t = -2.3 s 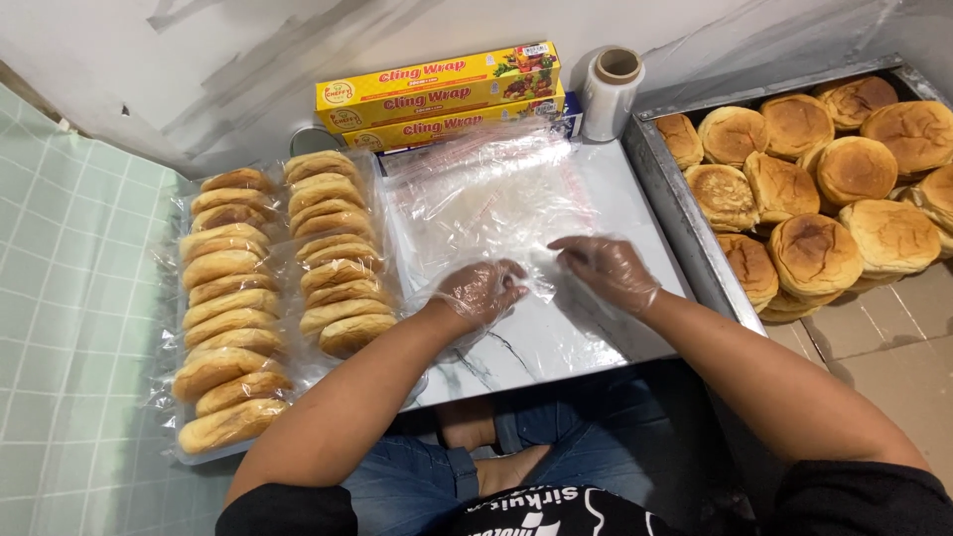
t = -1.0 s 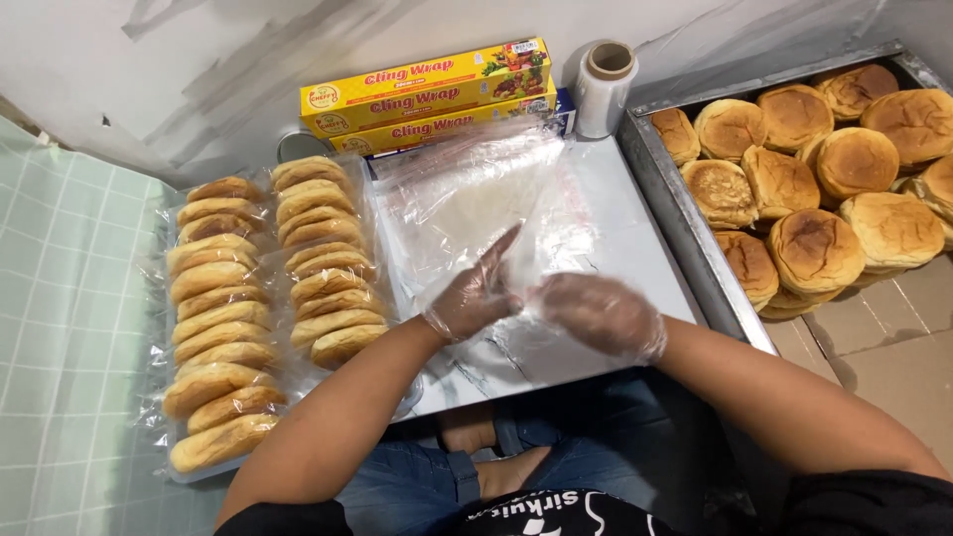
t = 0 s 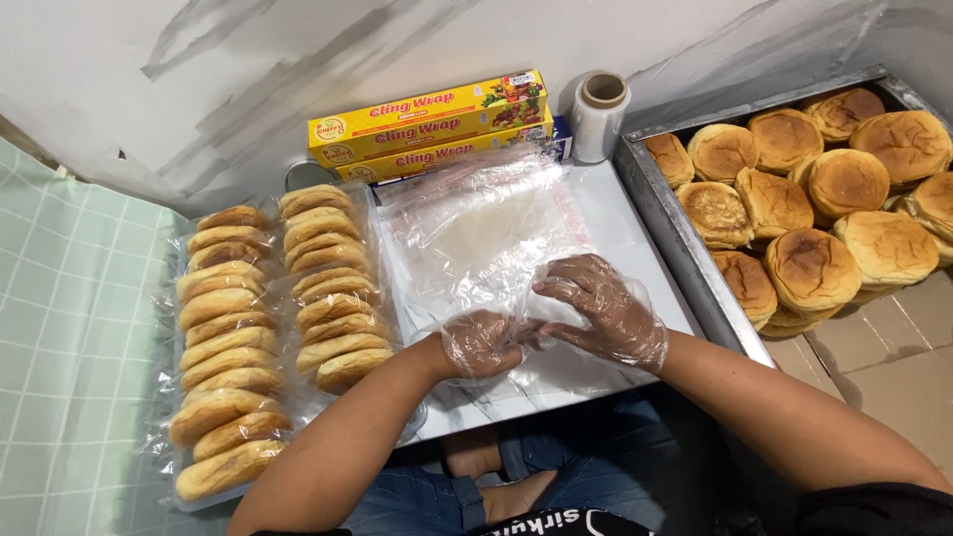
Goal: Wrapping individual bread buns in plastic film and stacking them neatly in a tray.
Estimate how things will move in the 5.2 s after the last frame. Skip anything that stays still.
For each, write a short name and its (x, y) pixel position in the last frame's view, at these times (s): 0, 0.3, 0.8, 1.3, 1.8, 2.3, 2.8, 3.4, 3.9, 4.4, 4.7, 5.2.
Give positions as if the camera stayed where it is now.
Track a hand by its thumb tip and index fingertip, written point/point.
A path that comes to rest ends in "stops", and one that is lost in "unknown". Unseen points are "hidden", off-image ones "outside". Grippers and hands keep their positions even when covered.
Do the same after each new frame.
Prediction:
left hand: (524, 348)/(527, 346) (532, 354)/(521, 346) (520, 318)/(530, 312) (539, 296)/(535, 287) (519, 284)/(518, 284) (520, 288)/(518, 282) (527, 291)/(526, 281) (525, 294)/(524, 288) (518, 296)/(523, 270) (516, 292)/(527, 273) (524, 291)/(530, 279) (521, 282)/(529, 268)
right hand: (535, 329)/(533, 290) (536, 332)/(529, 301) (541, 310)/(530, 297) (553, 291)/(540, 278) (549, 313)/(543, 265) (550, 293)/(551, 252) (551, 299)/(545, 269) (549, 302)/(543, 294) (537, 318)/(533, 291) (539, 316)/(541, 314) (541, 345)/(536, 342) (520, 372)/(502, 356)

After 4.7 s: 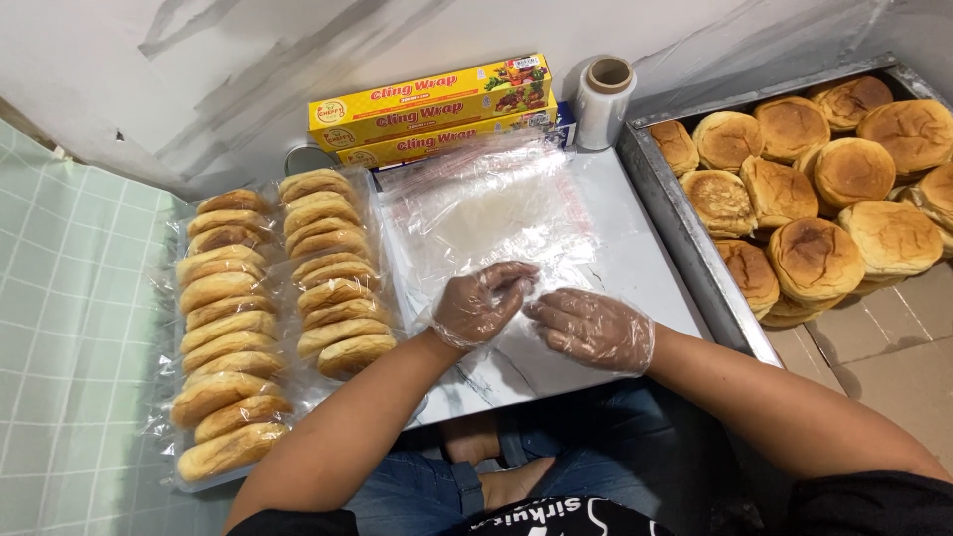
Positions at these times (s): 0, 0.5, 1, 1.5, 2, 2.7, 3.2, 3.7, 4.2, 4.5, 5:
clear plastic bag: (533, 305) (534, 306) (534, 309) (532, 309) (528, 310) (526, 296) (543, 297) (543, 298) (545, 298) (546, 297) (539, 282)
round golden bread bun: (938, 191) (938, 191) (938, 191) (938, 191) (938, 191) (938, 191) (938, 191) (938, 191) outside outside (727, 218)
left hand: (527, 280)/(533, 268) (524, 271)/(533, 257) (519, 268)/(522, 260) (554, 309)/(549, 307) (557, 342)/(571, 342) (521, 278)/(538, 256) (500, 262)/(509, 237) stops
right hand: (544, 334)/(538, 331) (522, 361)/(504, 345) (561, 305)/(527, 289) (551, 316)/(533, 297) (519, 333)/(510, 292) (529, 334)/(508, 305) outside outside outside outside (749, 258)/(732, 219)

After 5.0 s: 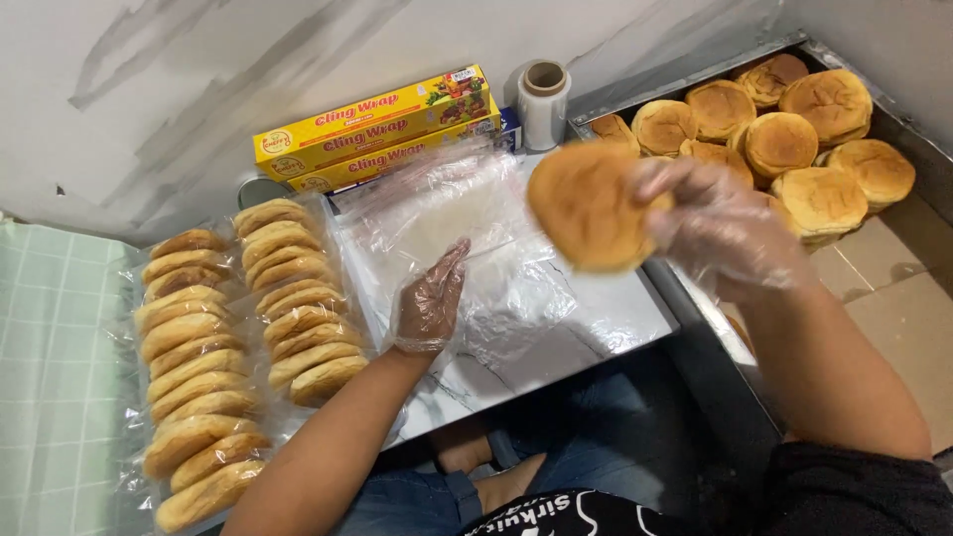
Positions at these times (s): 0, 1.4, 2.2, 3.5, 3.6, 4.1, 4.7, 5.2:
clear plastic bag: (499, 283) (490, 239) (495, 248) (487, 264) (488, 264) (489, 277) (480, 294) (459, 277)
round golden bread bun: (596, 205) (528, 220) (522, 233) (484, 258) (487, 260) (484, 274) (469, 295) (448, 271)
left hand: (460, 270)/(464, 245) (448, 260)/(397, 223) (432, 247)/(454, 236) (471, 263)/(458, 234) (473, 267)/(459, 234) (432, 266)/(460, 256) (452, 268)/(481, 242) (396, 227)/(436, 220)
right hand: (671, 236)/(650, 202) (548, 242)/(547, 226) (567, 238)/(549, 212) (534, 271)/(524, 238) (532, 255)/(523, 241) (554, 275)/(536, 257) (544, 262)/(547, 268) (549, 269)/(543, 232)

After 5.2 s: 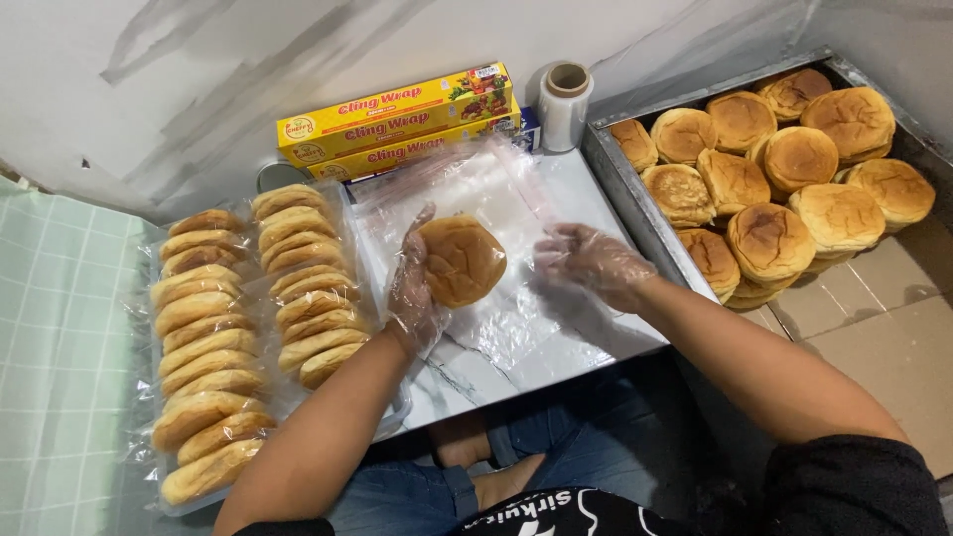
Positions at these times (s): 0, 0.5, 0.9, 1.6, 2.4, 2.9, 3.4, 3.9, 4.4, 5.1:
clear plastic bag: (469, 268) (489, 270) (533, 269) (518, 265) (519, 266) (521, 283) (518, 286) (513, 286) (529, 238) (498, 293)
round golden bread bun: (459, 261) (483, 267) (547, 279) (522, 268) (520, 269) (524, 283) (518, 286) (513, 284) (527, 238) (498, 290)
left hand: (409, 214)/(449, 210) (436, 243)/(451, 211) (482, 263)/(475, 233) (469, 242)/(479, 242) (485, 263)/(476, 284) (489, 278)/(478, 292) (483, 289)/(475, 299) (479, 290)/(472, 281) (494, 266)/(457, 216) (517, 299)/(504, 291)
right hand: (558, 266)/(554, 230) (533, 253)/(518, 246) (567, 227)/(553, 216) (553, 225)/(551, 222) (549, 230)/(557, 245) (555, 256)/(566, 261) (564, 249)/(563, 234) (534, 311)/(505, 285) (568, 239)/(540, 220) (514, 276)/(511, 249)

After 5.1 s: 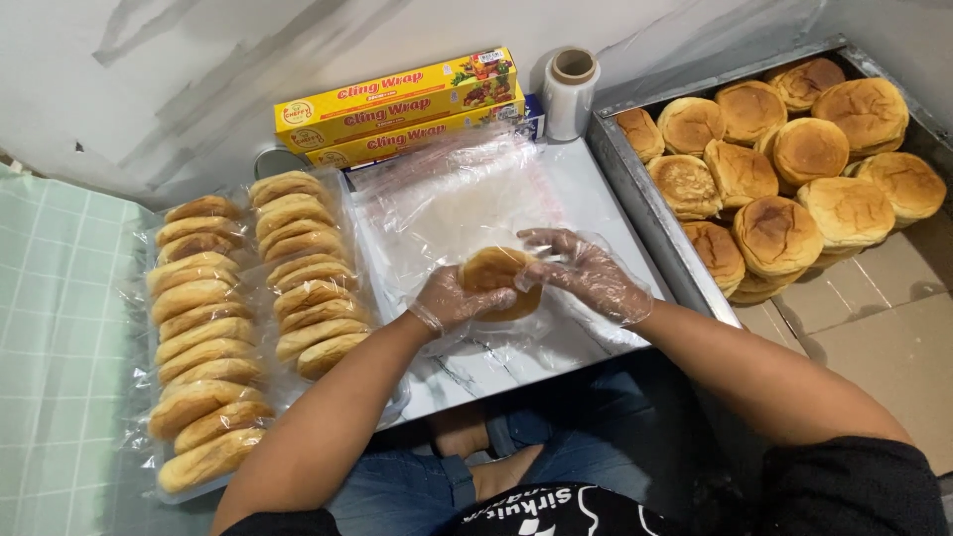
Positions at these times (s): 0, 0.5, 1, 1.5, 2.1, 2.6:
clear plastic bag: (500, 286) (507, 296) (479, 258) (490, 268) (363, 282) (320, 397)
round golden bread bun: (500, 283) (507, 295) (478, 257) (488, 265) (360, 295) (316, 398)
left hand: (519, 293)/(506, 284) (515, 299)/(510, 290) (486, 262)/(475, 258) (493, 269)/(487, 260) (415, 337)/(400, 290) (312, 429)/(319, 386)
right hand: (517, 270)/(514, 242) (558, 237)/(551, 206) (524, 294)/(515, 267) (522, 308)/(527, 301) (543, 284)/(541, 276) (539, 291)/(535, 284)

